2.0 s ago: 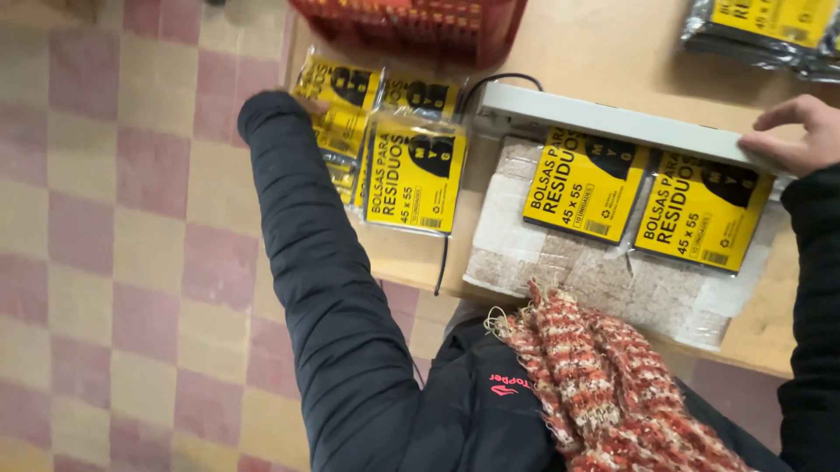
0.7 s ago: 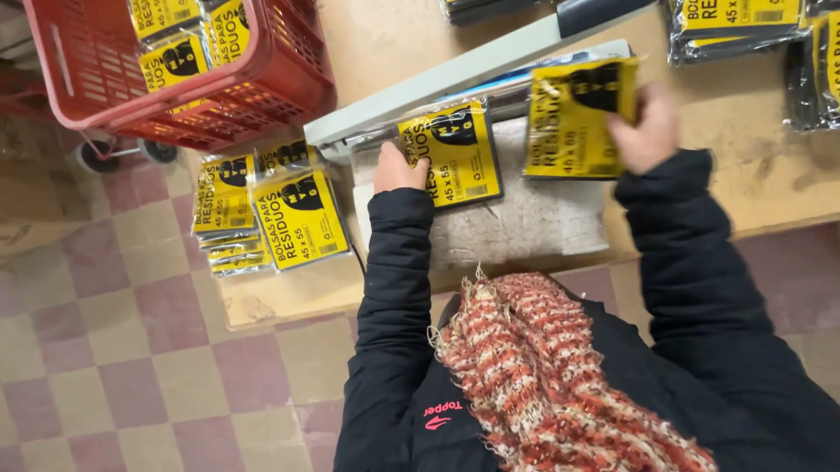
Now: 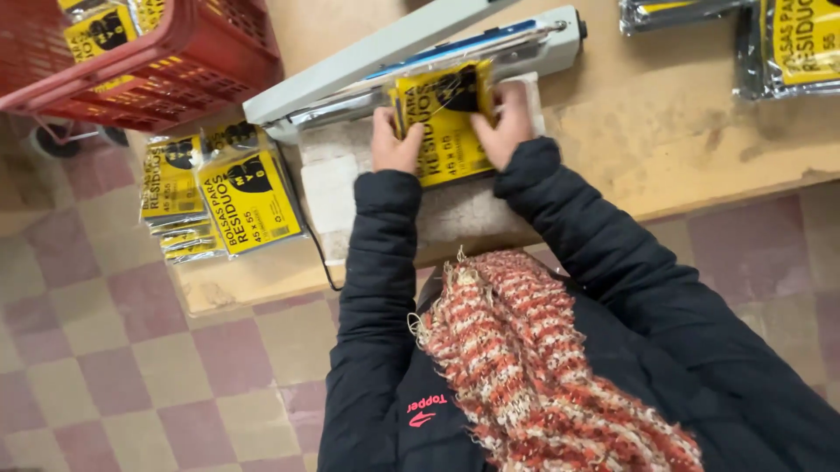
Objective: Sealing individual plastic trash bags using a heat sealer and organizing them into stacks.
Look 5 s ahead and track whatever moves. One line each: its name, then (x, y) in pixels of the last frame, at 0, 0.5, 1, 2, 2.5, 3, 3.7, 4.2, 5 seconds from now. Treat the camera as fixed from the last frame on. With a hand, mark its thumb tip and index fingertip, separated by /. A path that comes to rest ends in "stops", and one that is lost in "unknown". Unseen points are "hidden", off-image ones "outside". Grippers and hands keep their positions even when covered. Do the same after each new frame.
yellow trash bag pack: (440, 125) (601, 141) (631, 172) (587, 184) stops
yellow trash bag pack: (249, 199) (249, 199) (249, 199) (274, 223) (228, 256) (279, 321) (370, 188) (378, 179) (378, 176)
yellow trash bag pack: hidden hidden hidden (325, 200) (261, 208) (390, 253) (490, 158) (480, 152) (477, 153)
left hand: (421, 129)/(404, 121) (353, 220)/(309, 211) (248, 228)/(219, 235) (262, 227)/(255, 225) (223, 245)/(209, 239) (275, 312)/(266, 307) (322, 172)/(312, 176) (325, 161)/(316, 171) (326, 162)/(317, 168)
right hand: (476, 118)/(491, 93) (633, 136)/(642, 107) (650, 143)/(651, 140) (314, 187)/(324, 175) (282, 209)/(273, 191) (425, 267)/(429, 269) (524, 103)/(525, 91) (516, 99)/(529, 75) (511, 100)/(532, 68)

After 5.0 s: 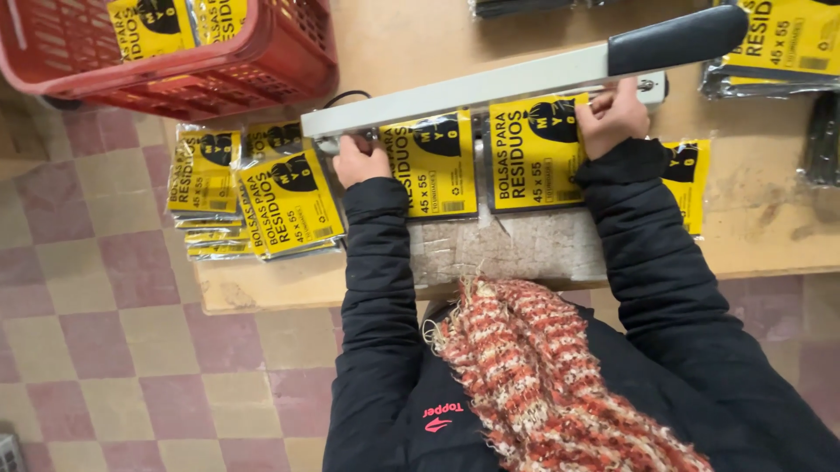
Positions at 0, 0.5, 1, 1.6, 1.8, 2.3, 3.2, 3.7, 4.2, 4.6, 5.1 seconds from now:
grey heat sealer lever with black handle: (525, 79) (519, 76) (500, 102) (503, 101) (501, 102) (497, 104) (515, 97) stops
yellow trash bag pack: (430, 164) (429, 165) (431, 179) (431, 179) (431, 179) (431, 179) (438, 164) (457, 162) (636, 158) (643, 155) (679, 198)
yellow trash bag pack: (539, 151) (539, 163) (539, 163) (539, 163) (539, 163) (539, 163) (539, 163) (544, 137) (643, 168) (644, 164) hidden
left hand: (374, 143)/(364, 148) (374, 150)/(359, 164) (291, 231)/(303, 241) (257, 174)/(237, 182) (249, 160)/(233, 169) (284, 166)/(279, 175) (425, 158)/(390, 148) (431, 165)/(417, 145) (448, 174)/(430, 157) (341, 220)/(328, 215) (294, 201)/(255, 203)
right hand: (585, 100)/(614, 69) (526, 59)/(558, 38) (532, 89)/(563, 68) (553, 89)/(581, 70) (552, 88)/(579, 71) (549, 86)/(576, 71) (615, 54)/(616, 73) (566, 123)/(581, 110) (671, 159)/(695, 132) (688, 164)/(712, 144) (350, 216)/(352, 175)

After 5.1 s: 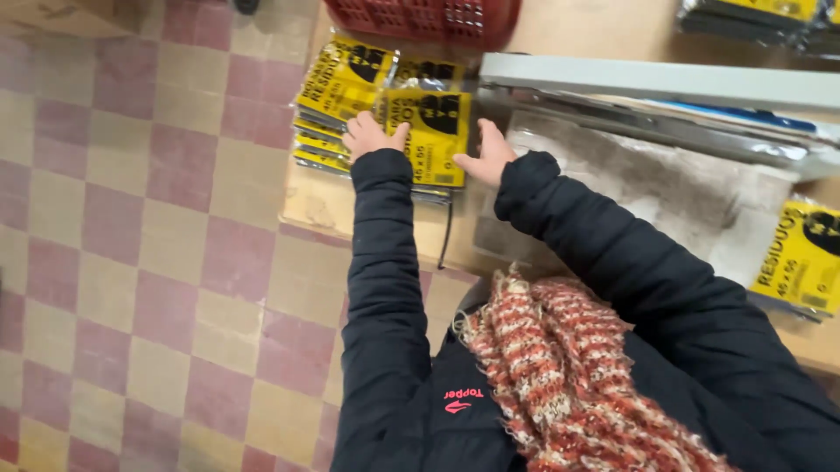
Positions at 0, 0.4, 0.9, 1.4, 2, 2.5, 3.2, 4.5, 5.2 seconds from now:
grey heat sealer lever with black handle: (696, 81) (696, 81) (696, 81) (696, 81) (696, 81) (696, 81) (696, 81) (696, 90) (663, 104)
yellow trash bag pack: (427, 136) (430, 148) (612, 212) (716, 235) (571, 152) (566, 140) (566, 137) (592, 150) (592, 150)
yellow trash bag pack: hidden (446, 151) (596, 181) (693, 227) (661, 174) (672, 162) (665, 160) (704, 172) (704, 172)
left hand: (405, 127)/(366, 115) (417, 115)/(396, 103) (536, 175)/(540, 165) (604, 190)/(607, 179) (513, 101)/(509, 95) (519, 88)/(502, 97) (516, 89)/(505, 93) (639, 220)/(666, 164) (379, 127)/(359, 137)
right hand: (460, 161)/(476, 122) (457, 155)/(483, 114) (632, 199)/(633, 173) (788, 231)/(772, 228) (745, 134)/(743, 134) (757, 118)/(777, 112) (748, 117)/(767, 110) (716, 85)/(745, 72) (727, 109)/(760, 100)

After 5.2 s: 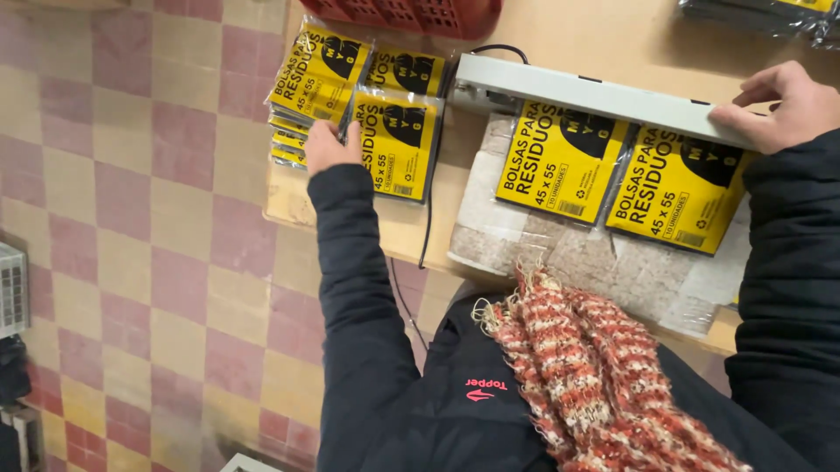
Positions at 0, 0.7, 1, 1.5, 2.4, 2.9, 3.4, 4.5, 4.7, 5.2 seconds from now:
grey heat sealer lever with black handle: (650, 108) (646, 111) (671, 114) (677, 107) (698, 97) stops
yellow trash bag pack: (560, 161) (560, 161) (560, 161) (560, 161) (620, 160) (730, 204) (777, 252) (799, 272) stops
yellow trash bag pack: (679, 187) (679, 187) (679, 187) (679, 187) (666, 164) (709, 208) (770, 259) hidden hidden hidden
yellow trash bag pack: (394, 147) (394, 147) (394, 147) (394, 147) (394, 147) (394, 147) (394, 147) (418, 173) (492, 208) (595, 273)
yellow trash bag pack: hidden hidden hidden hidden hidden hidden hidden (436, 161) (511, 184) (614, 256)
left hand: (359, 124)/(339, 134) (387, 128)/(346, 119) (487, 139)/(460, 128) (560, 153)/(521, 123) (580, 158)/(575, 143) (561, 172)/(549, 151) (382, 152)/(342, 144) (392, 184)/(371, 171) (440, 203)/(428, 190) (546, 239)/(548, 237)
right hand: (721, 114)/(758, 104) (718, 118)/(748, 110) (717, 116)/(745, 108) (719, 100)/(739, 93) (692, 166)/(705, 164) (741, 209)/(754, 200) (779, 227)/(788, 228) (467, 170)/(472, 133) (548, 201)/(553, 179) (675, 287)/(659, 268)

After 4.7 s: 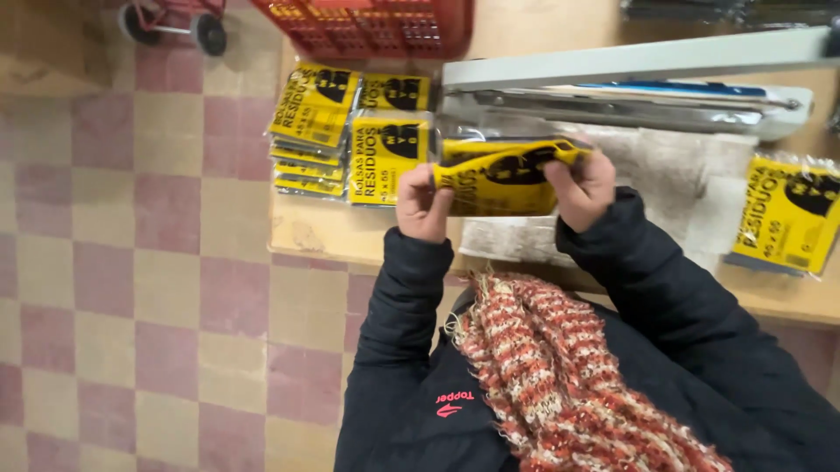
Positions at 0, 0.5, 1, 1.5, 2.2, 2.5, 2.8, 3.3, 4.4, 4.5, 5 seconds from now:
grey heat sealer lever with black handle: (656, 60) (656, 60) (656, 60) (656, 60) (656, 60) (656, 60) (656, 60) (656, 60) (611, 90) (615, 84) (620, 94)
yellow trash bag pack: (499, 184) (612, 223) (593, 198) (524, 177) (528, 139) (528, 139) (526, 139) (526, 137) (540, 146) stops
yellow trash bag pack: (514, 155) (621, 202) (664, 184) (627, 188) (637, 147) (637, 145) (635, 142) (636, 142) (650, 156) stops
left hand: (448, 187)/(435, 176) (559, 198)/(560, 195) (531, 183)/(531, 179) (484, 137)/(479, 129) (483, 95)/(467, 106) (482, 95)/(467, 106) (479, 100)/(467, 111) (479, 101)/(465, 111) (380, 169)/(376, 189) (372, 165)/(358, 181) (371, 161)/(325, 159)
right hand: (552, 164)/(552, 143) (691, 218)/(671, 205) (743, 184)/(711, 192) (686, 144)/(690, 128) (716, 98)/(728, 91) (715, 93)/(725, 80) (716, 91)/(723, 81) (712, 93)/(726, 89) (659, 80)/(684, 70) (661, 80)/(686, 71) (662, 83)/(685, 78)

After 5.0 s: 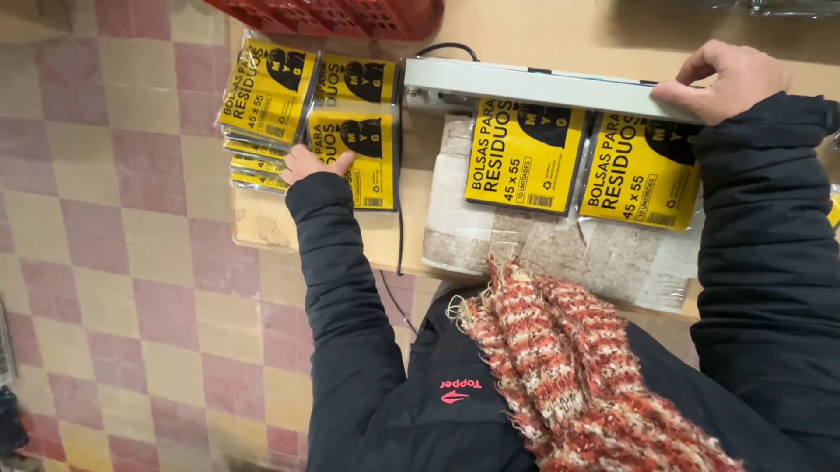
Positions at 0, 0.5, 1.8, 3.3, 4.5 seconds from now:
grey heat sealer lever with black handle: (617, 97) (614, 98) (651, 72) stops
yellow trash bag pack: (526, 155) (526, 155) (539, 154) (788, 228) (788, 228)
yellow trash bag pack: (643, 170) (643, 170) (654, 156) hidden hidden
yellow trash bag pack: (353, 160) (353, 160) (353, 160) (375, 162) (561, 227)
yellow trash bag pack: hidden hidden hidden (390, 163) (630, 231)
left hand: (351, 155)/(303, 152) (509, 163)/(476, 131) (518, 150)/(510, 131) (365, 165)/(349, 161) (494, 192)/(505, 183)
right hand: (663, 90)/(689, 84) (661, 88)/(690, 84) (685, 152)/(720, 144) (404, 170)/(412, 143) (690, 215)/(681, 218)

